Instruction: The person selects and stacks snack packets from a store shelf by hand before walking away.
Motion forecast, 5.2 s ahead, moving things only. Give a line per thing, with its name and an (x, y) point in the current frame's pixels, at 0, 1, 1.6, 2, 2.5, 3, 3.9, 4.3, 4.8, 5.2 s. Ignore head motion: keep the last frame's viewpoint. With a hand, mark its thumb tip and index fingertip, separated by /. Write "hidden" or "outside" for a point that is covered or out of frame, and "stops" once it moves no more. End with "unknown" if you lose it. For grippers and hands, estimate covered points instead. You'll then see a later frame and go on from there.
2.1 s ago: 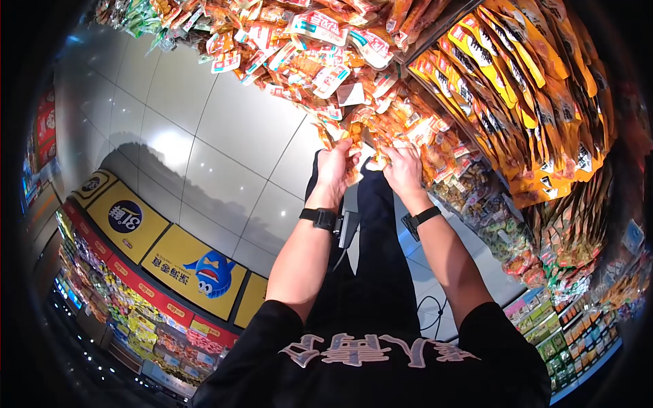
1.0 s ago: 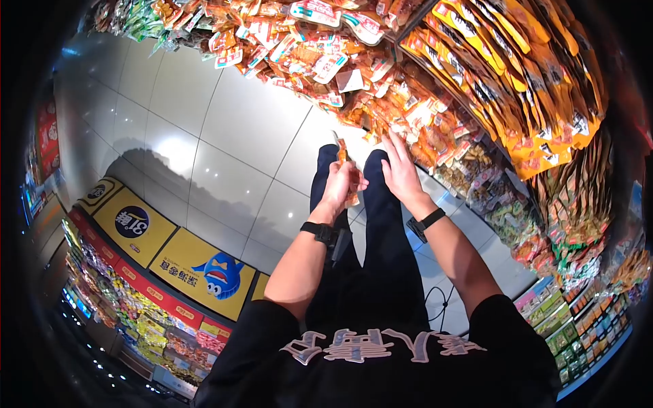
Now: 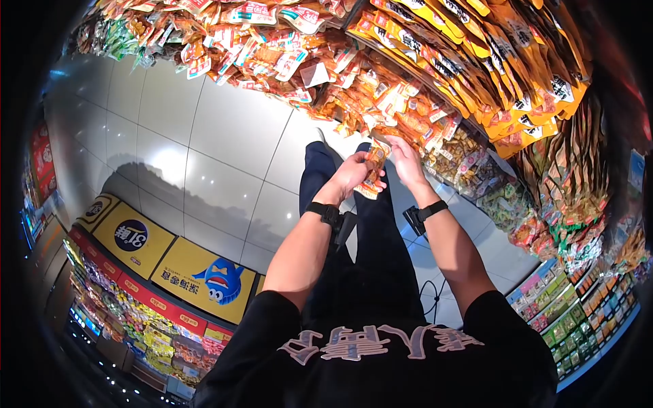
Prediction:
orange snack packet: (373, 168) (383, 144) (387, 143) (387, 133) hidden hidden hidden hidden hidden hidden
left hand: (375, 162)/(378, 160) (384, 138)/(385, 139) (385, 148)/(387, 152) (385, 145)/(387, 147) (323, 174)/(325, 175) (222, 254)/(227, 249) (164, 250)/(170, 242) (130, 207)/(140, 196) (100, 161)/(111, 154) (86, 161)/(94, 157)
right hand: (393, 144)/(388, 138) (394, 146)/(391, 140) (399, 157)/(396, 150) (388, 151)/(391, 135) (394, 179)/(397, 160) (384, 145)/(385, 137) (368, 213)/(376, 203) (336, 156)/(343, 145) (185, 100)/(193, 71) (171, 35)/(192, 4)

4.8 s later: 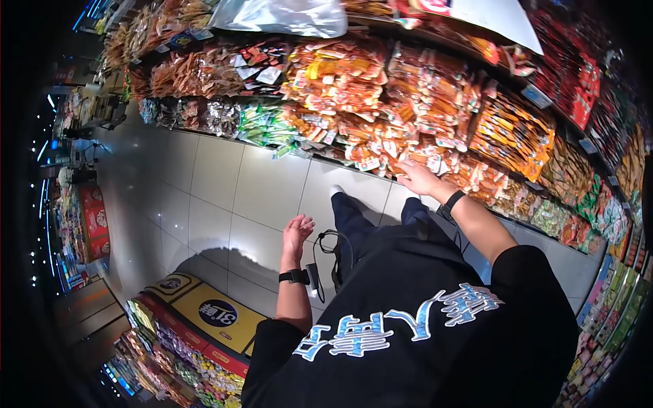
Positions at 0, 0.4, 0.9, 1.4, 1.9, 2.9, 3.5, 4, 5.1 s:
stack of orange snack packets: hidden hidden (343, 133) (340, 130) (340, 164) (266, 211) (248, 215) (252, 217) (255, 226)
bunch of orange snack packets: hidden (310, 119) (310, 119) (310, 119) (310, 119) (310, 119) (309, 120) (310, 121) (286, 153)
left hand: (299, 217)/(304, 215) (255, 220)/(262, 219) (255, 225)/(261, 225) (262, 213)/(268, 215) (299, 202)/(307, 194) (264, 207)/(267, 203) (246, 210)/(249, 209) (250, 212)/(252, 211) (255, 223)/(254, 216)
right hand: (400, 180)/(397, 165) (357, 139)/(364, 119) (348, 130)/(360, 118) (345, 139)/(346, 121) (339, 169)/(329, 161) (295, 138)/(296, 107) (303, 119)/(311, 107) (308, 112)/(309, 101) (282, 176)/(279, 163)

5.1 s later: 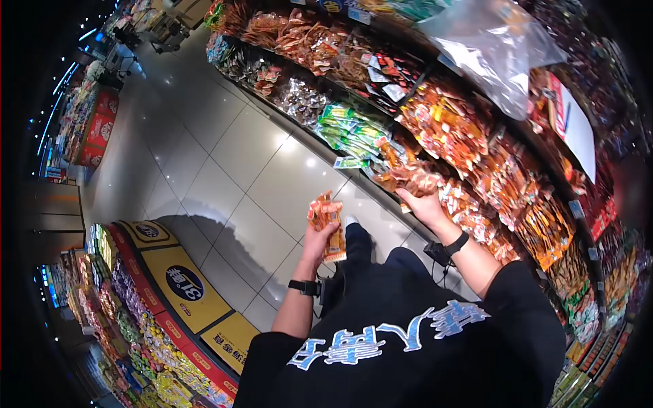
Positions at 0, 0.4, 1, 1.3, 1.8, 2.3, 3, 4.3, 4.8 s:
stack of orange snack packets: (328, 224) (433, 276) (431, 325) (425, 331) (475, 320) (489, 307) (462, 318) (483, 300) (471, 309)
bunch of orange snack packets: (406, 173) (468, 260) (458, 312) (453, 306) (495, 297) (522, 283) (488, 250) (493, 253) (493, 253)
left hand: (335, 222)/(333, 215) (437, 273)/(439, 256) (434, 324)/(436, 302) (429, 334)/(431, 314) (477, 320)/(475, 303) (495, 310)/(489, 295) (468, 320)/(459, 310) (488, 297)/(485, 294) (476, 304)/(473, 302)
right hand: (399, 192)/(402, 180) (459, 284)/(453, 266) (452, 332)/(451, 315) (439, 331)/(443, 313) (490, 318)/(491, 297) (521, 289)/(519, 285) (488, 262)/(485, 257) (508, 276)/(503, 271) (498, 274)/(498, 269)

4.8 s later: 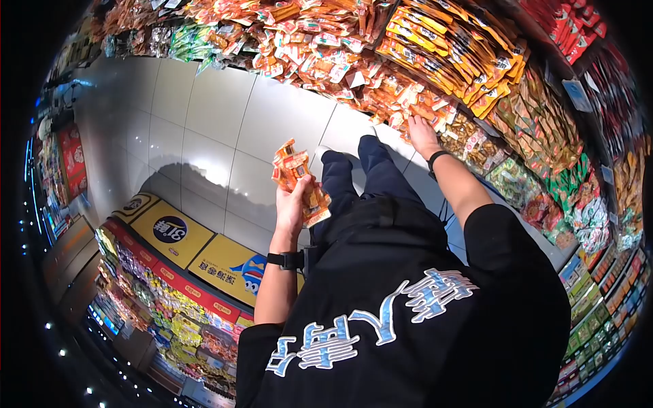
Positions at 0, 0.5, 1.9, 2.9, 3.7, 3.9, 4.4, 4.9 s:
stack of orange snack packets: (299, 184) (295, 185) (293, 183) (302, 162) (395, 134) (414, 112) stops
left hand: (306, 176)/(306, 173) (301, 176)/(303, 176) (293, 185)/(297, 177) (313, 153)/(315, 157) (376, 157)/(370, 149) (367, 143)/(361, 140) (335, 142)/(335, 142) (333, 142)/(332, 143)
right hand: (413, 129)/(412, 121) (406, 132)/(406, 128) (302, 189)/(301, 180) (400, 101)/(383, 112) (407, 124)/(401, 111) (432, 111)/(430, 110) (426, 117)/(412, 126) (419, 121)/(415, 121)

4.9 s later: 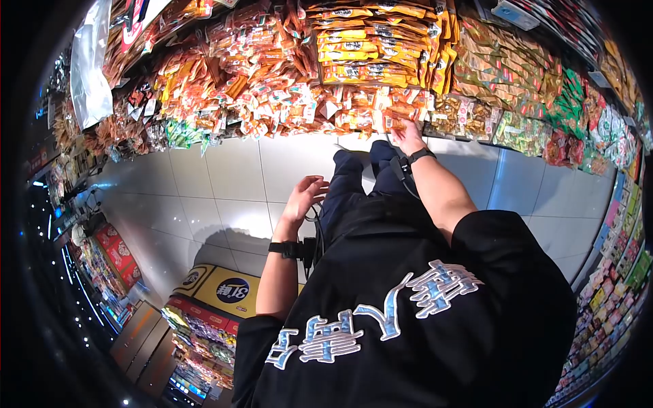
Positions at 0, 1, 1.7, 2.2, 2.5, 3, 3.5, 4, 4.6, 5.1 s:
small orange snack packet: hidden hidden hidden hidden hidden hidden hidden (230, 101) (206, 124) (187, 181)
left hand: (320, 179)/(324, 178) (314, 186)/(318, 186) (304, 180)/(310, 178) (245, 167)/(254, 162) (210, 182)/(217, 178) (195, 208)/(201, 205) (195, 210)/(202, 208) (198, 207)/(203, 205) (198, 192)/(205, 189) (185, 180)/(191, 174)
right hand: (403, 118)/(400, 120) (389, 103)/(387, 105) (395, 92)/(391, 95) (321, 128)/(322, 127) (264, 139)/(268, 133) (224, 114)/(232, 101) (235, 107)/(251, 93) (228, 111)/(241, 101) (210, 132)/(207, 123) (192, 193)/(188, 183)

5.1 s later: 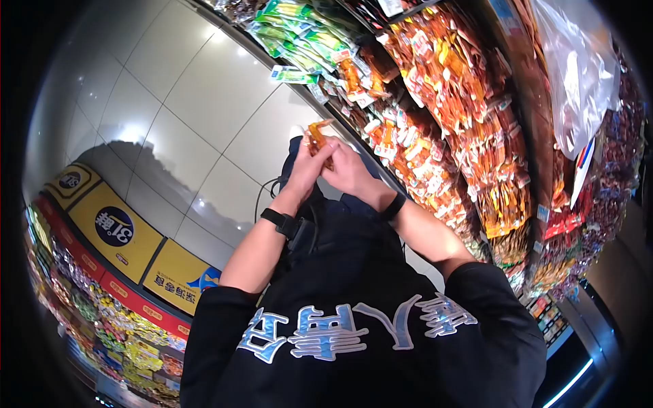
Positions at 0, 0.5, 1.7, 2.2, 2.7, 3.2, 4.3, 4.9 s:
small orange snack packet: (319, 138) (296, 160) (267, 180) (265, 183) (264, 183) (268, 182) (258, 190) (256, 179)
handful of orange snack packets: (357, 80) (357, 80) (362, 74) (363, 76) (363, 78) (363, 78) (356, 73) (373, 80)
left hand: (333, 144)/(326, 133) (305, 151)/(302, 148) (273, 171)/(270, 167) (270, 175)/(268, 170) (269, 175)/(267, 170) (272, 172)/(271, 168) (262, 182)/(261, 178) (263, 171)/(261, 166)
right hand: (320, 165)/(320, 144) (351, 96)/(366, 78) (373, 86)/(377, 75) (375, 86)/(384, 73) (382, 81)/(393, 75) (386, 92)/(395, 92) (363, 89)/(371, 78) (376, 98)/(386, 83)

